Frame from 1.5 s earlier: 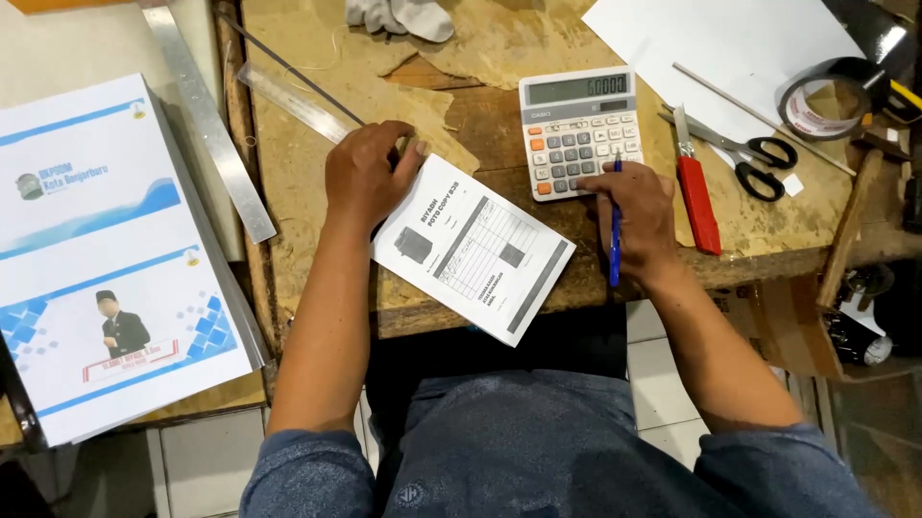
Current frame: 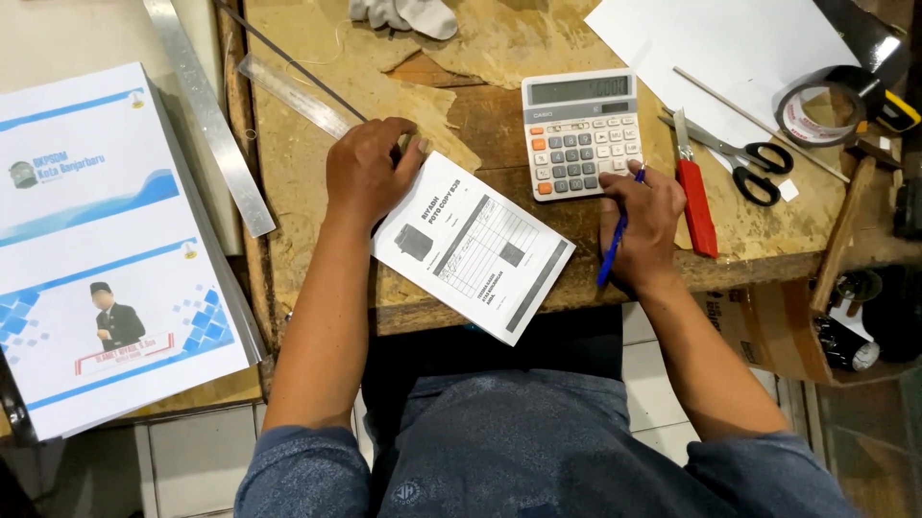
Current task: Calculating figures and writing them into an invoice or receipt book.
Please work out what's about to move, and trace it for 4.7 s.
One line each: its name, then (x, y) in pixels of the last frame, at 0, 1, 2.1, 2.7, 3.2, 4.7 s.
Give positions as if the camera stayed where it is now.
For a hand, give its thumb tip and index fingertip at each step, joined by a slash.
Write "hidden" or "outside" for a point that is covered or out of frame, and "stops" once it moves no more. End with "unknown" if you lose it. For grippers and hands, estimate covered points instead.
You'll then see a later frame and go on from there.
blue ballpoint pen: (619, 233) (628, 283) (564, 259) (574, 254) (565, 260) (573, 249)
receipt pad: (473, 246) (460, 251) (449, 253) stops
filled-in receipt sheet: (473, 246) (460, 251) (449, 253) stops
left hand: (414, 145)/(409, 134) (427, 174)/(413, 153) (422, 178)/(411, 158) stops
right hand: (602, 196)/(606, 195) (591, 248)/(578, 212) (506, 255)/(506, 247) (512, 253)/(512, 248) (505, 259)/(505, 250) (513, 249)/(514, 242)

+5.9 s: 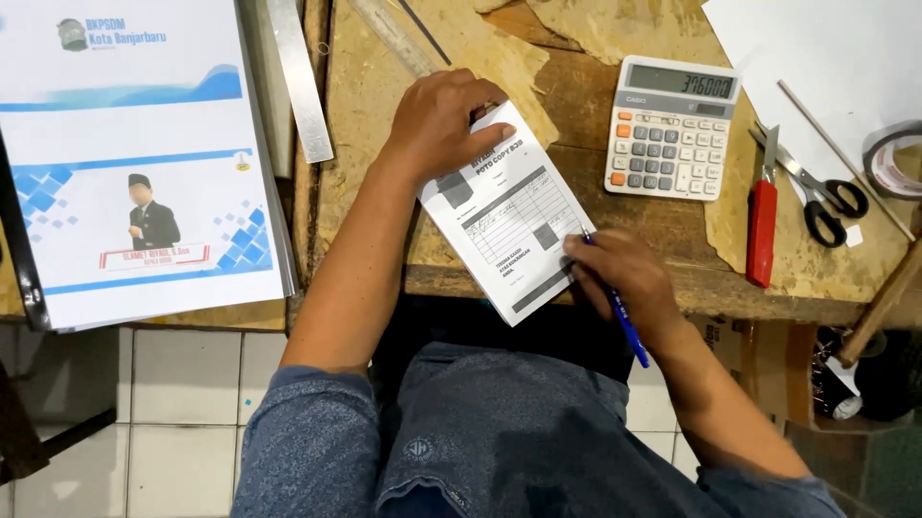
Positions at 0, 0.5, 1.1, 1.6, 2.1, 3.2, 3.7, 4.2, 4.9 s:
blue ballpoint pen: (617, 302) (624, 306) (646, 311) (634, 307) (588, 341) (624, 343) (635, 348) (632, 299) (616, 281)
receipt pad: (504, 216) (504, 216) (516, 229) (517, 225) (550, 240) (565, 242) (561, 239) (569, 248) (563, 248)
filled-in receipt sheet: (504, 216) (504, 216) (514, 220) (517, 214) (500, 129) hidden (461, 135) stops
left hand: (503, 130)/(497, 102) (501, 128)/(497, 101) (513, 126)/(512, 105) (536, 304)/(536, 294) (410, 138)/(405, 138) unknown
right hand: (577, 268)/(572, 243) (584, 286)/(575, 259) (603, 278)/(592, 261) (592, 267)/(596, 267) (551, 322)/(553, 291) (601, 320)/(580, 306) (611, 327)/(598, 293) (577, 269)/(569, 247) (561, 264)/(565, 245)

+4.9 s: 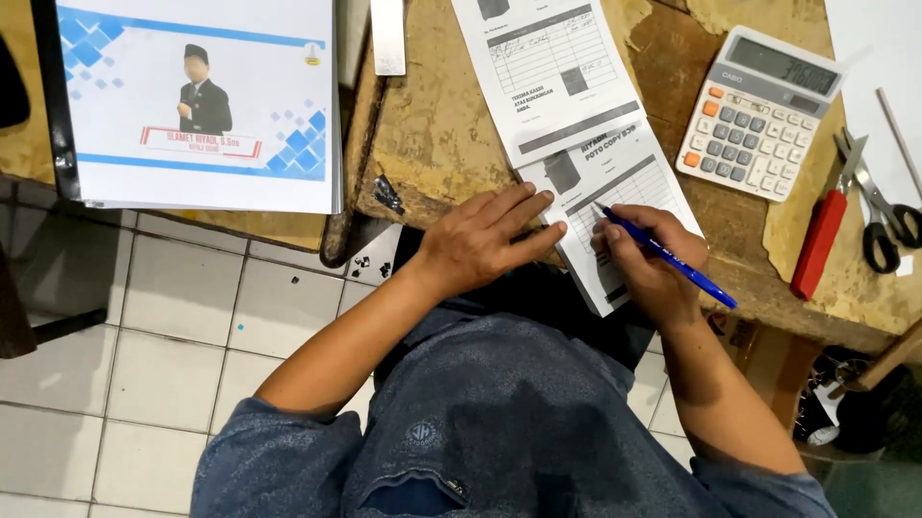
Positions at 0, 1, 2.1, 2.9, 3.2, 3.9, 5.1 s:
right hand: (609, 229)/(617, 210) (585, 229)/(590, 222) (585, 229)/(588, 224) (584, 230)/(589, 223) (585, 235)/(590, 228) (594, 226)/(596, 222) (600, 220)/(603, 218)

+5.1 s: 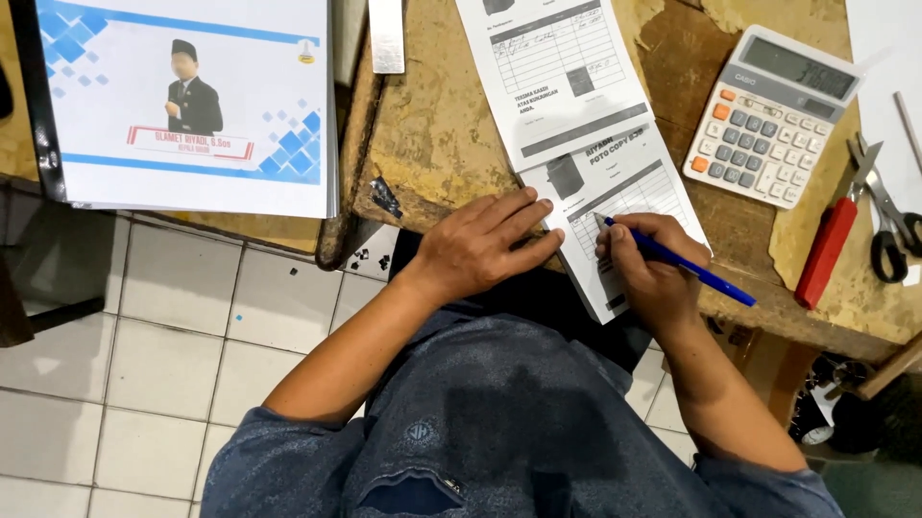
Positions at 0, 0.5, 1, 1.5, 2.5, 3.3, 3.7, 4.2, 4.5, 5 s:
blue ballpoint pen: (677, 260) (677, 263) (739, 240) (714, 250) (723, 234) (720, 232) (724, 230) (716, 232) (719, 229) (725, 222)
right hand: (605, 224)/(608, 222) (612, 223)/(613, 219) (695, 192)/(703, 181) (649, 209)/(659, 201) (664, 196)/(664, 188) (652, 201)/(654, 193) (656, 198)/(655, 190) (653, 196)/(655, 189) (652, 195)/(654, 186) (659, 194)/(659, 188)

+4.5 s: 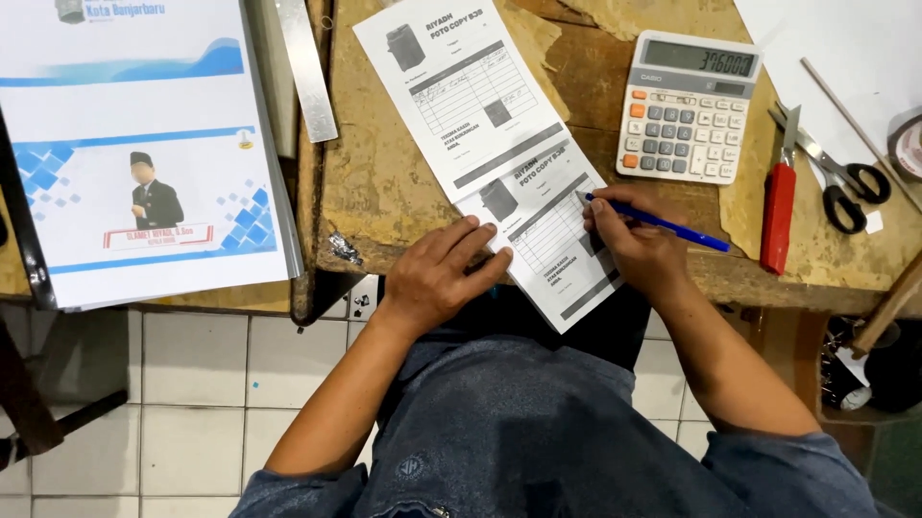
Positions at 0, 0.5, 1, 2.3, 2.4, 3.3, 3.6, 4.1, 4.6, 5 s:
blue ballpoint pen: (657, 222) (661, 215) (661, 219) (666, 215) (665, 215) (599, 288) (598, 286) (600, 281) (614, 272) (606, 277)
right hand: (589, 202)/(590, 193) (596, 199)/(595, 194) (605, 199)/(604, 190) (615, 190)/(611, 187) (611, 191)/(608, 186) (532, 264)/(533, 258) (531, 260)/(531, 254) (531, 261)/(531, 257) (544, 251)/(547, 247) (541, 256)/(542, 248)

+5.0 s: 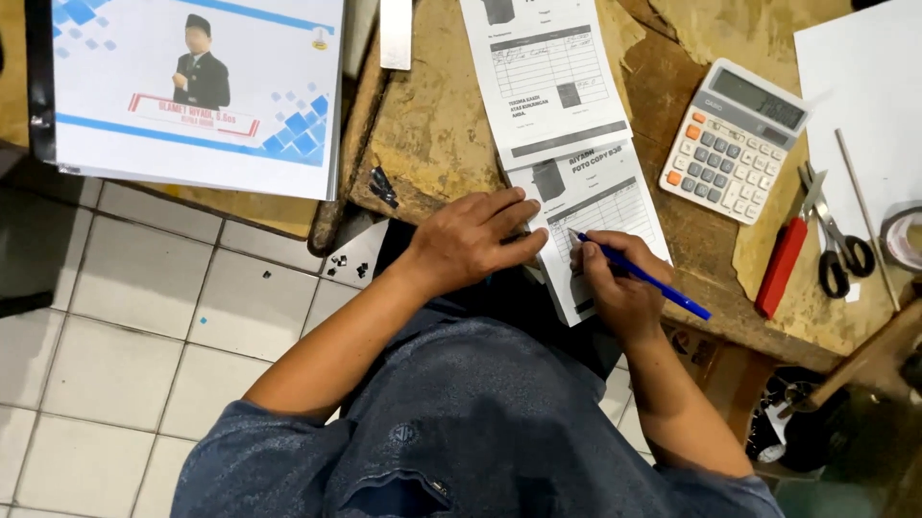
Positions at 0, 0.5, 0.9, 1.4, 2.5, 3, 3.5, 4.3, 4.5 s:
blue ballpoint pen: (643, 276) (644, 273) (642, 271) (649, 269) (652, 274) (662, 270) (664, 266) stops
right hand: (581, 243)/(583, 235) (580, 242)/(580, 236) (576, 242)/(578, 237) (584, 237)/(584, 234) (595, 240)/(595, 234) (601, 233)/(602, 229) (602, 228)/(604, 227) (607, 226)/(608, 223) (611, 228)/(611, 224)

